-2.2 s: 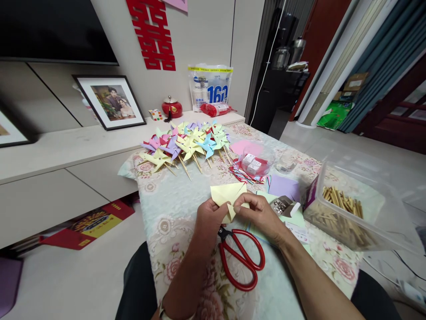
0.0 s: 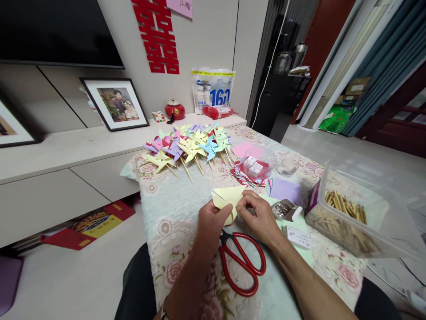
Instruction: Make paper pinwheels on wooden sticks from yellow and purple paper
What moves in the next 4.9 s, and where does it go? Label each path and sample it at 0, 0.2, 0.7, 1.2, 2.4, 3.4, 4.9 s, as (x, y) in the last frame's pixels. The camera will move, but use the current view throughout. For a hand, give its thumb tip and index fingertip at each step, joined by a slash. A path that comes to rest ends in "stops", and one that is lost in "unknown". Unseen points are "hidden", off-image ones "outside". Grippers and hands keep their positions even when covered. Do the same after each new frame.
yellow paper pinwheel: (229, 198) (229, 198) (232, 202) (236, 214) (245, 199) (229, 202) (229, 203)
left hand: (235, 205)/(233, 202) (236, 205)/(233, 203) (235, 207)/(234, 203) (235, 221)/(238, 222) (253, 204)/(246, 196) (232, 203)/(233, 199) (234, 205)/(233, 206)
right hand: (240, 207)/(242, 215) (240, 207)/(242, 215) (248, 197)/(246, 192) (241, 215)/(235, 185) (248, 200)/(250, 175) (243, 202)/(242, 186) (238, 214)/(235, 219)

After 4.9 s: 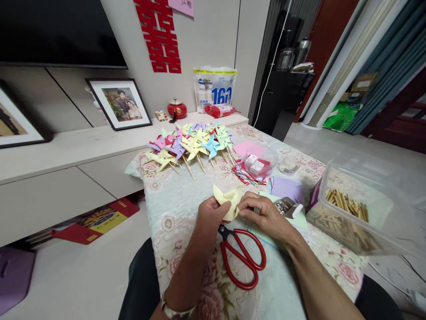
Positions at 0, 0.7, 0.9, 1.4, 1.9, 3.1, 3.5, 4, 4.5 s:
yellow paper pinwheel: (230, 200) (231, 202) (232, 202) (233, 203) (233, 203) (237, 217) (237, 218) (240, 218) (244, 202)
left hand: (235, 202)/(234, 203) (238, 206)/(236, 204) (237, 206)/(235, 204) (236, 207)/(235, 203) (236, 208)/(236, 205) (239, 218)/(241, 219) (235, 223)/(236, 225) (243, 219)/(239, 222) (250, 206)/(246, 197)
right hand: (238, 211)/(236, 216) (240, 210)/(244, 216) (241, 210)/(245, 215) (242, 210)/(245, 216) (243, 210)/(245, 216) (244, 207)/(240, 181) (239, 221)/(231, 188) (243, 219)/(234, 188) (246, 202)/(247, 176)

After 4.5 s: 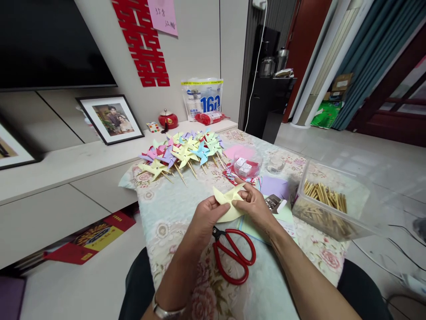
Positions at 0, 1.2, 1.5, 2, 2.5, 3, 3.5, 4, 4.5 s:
yellow paper pinwheel: (230, 203) (213, 203) (214, 204) (216, 206) stops
left hand: (234, 205)/(233, 198) (215, 203)/(214, 204) (215, 203)/(217, 205) (219, 205)/(220, 206) unknown
right hand: (232, 202)/(234, 178) (228, 210)/(220, 208) (230, 213)/(217, 210) (227, 211)/(220, 212) (228, 214)/(215, 213) (223, 220)/(215, 224) (222, 221)/(217, 224) (221, 213)/(222, 219) (225, 214)/(228, 217)

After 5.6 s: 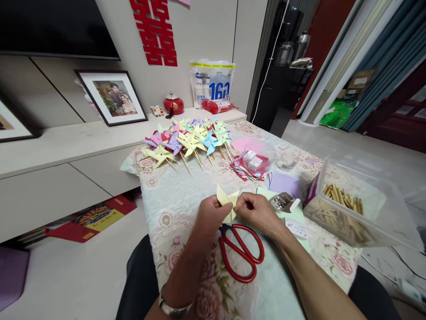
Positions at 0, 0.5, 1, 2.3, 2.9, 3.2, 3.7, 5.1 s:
yellow paper pinwheel: (230, 201) (228, 200) (232, 199) (234, 201) (234, 201) (234, 201) (232, 200) (224, 194)
metal thumbtack: hidden hidden hidden hidden hidden hidden (260, 195) (237, 195)
left hand: (236, 205)/(235, 203) (236, 202)/(234, 201) (236, 199)/(233, 197) (239, 201)/(237, 197) (239, 201)/(237, 195) (240, 202)/(238, 196) (236, 200)/(233, 195) (229, 194)/(226, 190)
right hand: (238, 209)/(241, 213) (238, 200)/(240, 203) (293, 182)/(291, 189) (282, 207)/(277, 206) (282, 202)/(279, 203) (282, 200)/(278, 202) (268, 196)/(262, 197) (242, 199)/(242, 196)

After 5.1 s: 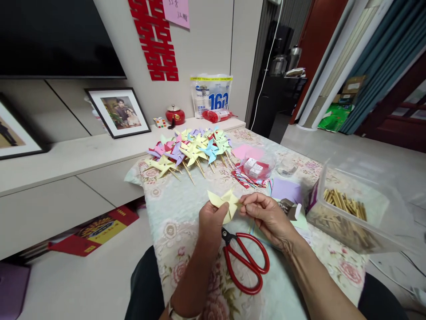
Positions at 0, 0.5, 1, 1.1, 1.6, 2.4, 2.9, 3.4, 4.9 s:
yellow paper pinwheel: (226, 203) (228, 203) (231, 204) (231, 204) (231, 204) (231, 205) stops
left hand: (231, 202)/(228, 198) (235, 204)/(232, 198) (240, 206)/(238, 200) stops
right hand: (244, 207)/(245, 204) (240, 206)/(240, 210) (237, 207)/(237, 211) (237, 207)/(238, 211) (239, 205)/(239, 210) (239, 206)/(240, 211) (237, 205)/(239, 206) (238, 207)/(240, 208) (237, 206)/(242, 204)

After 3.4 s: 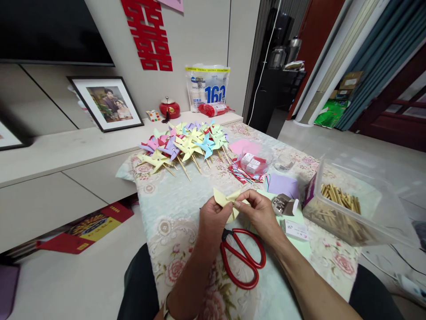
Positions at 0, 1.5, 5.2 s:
left hand: (237, 201)/(232, 194) (238, 203)/(234, 197) (338, 204)/(334, 197)

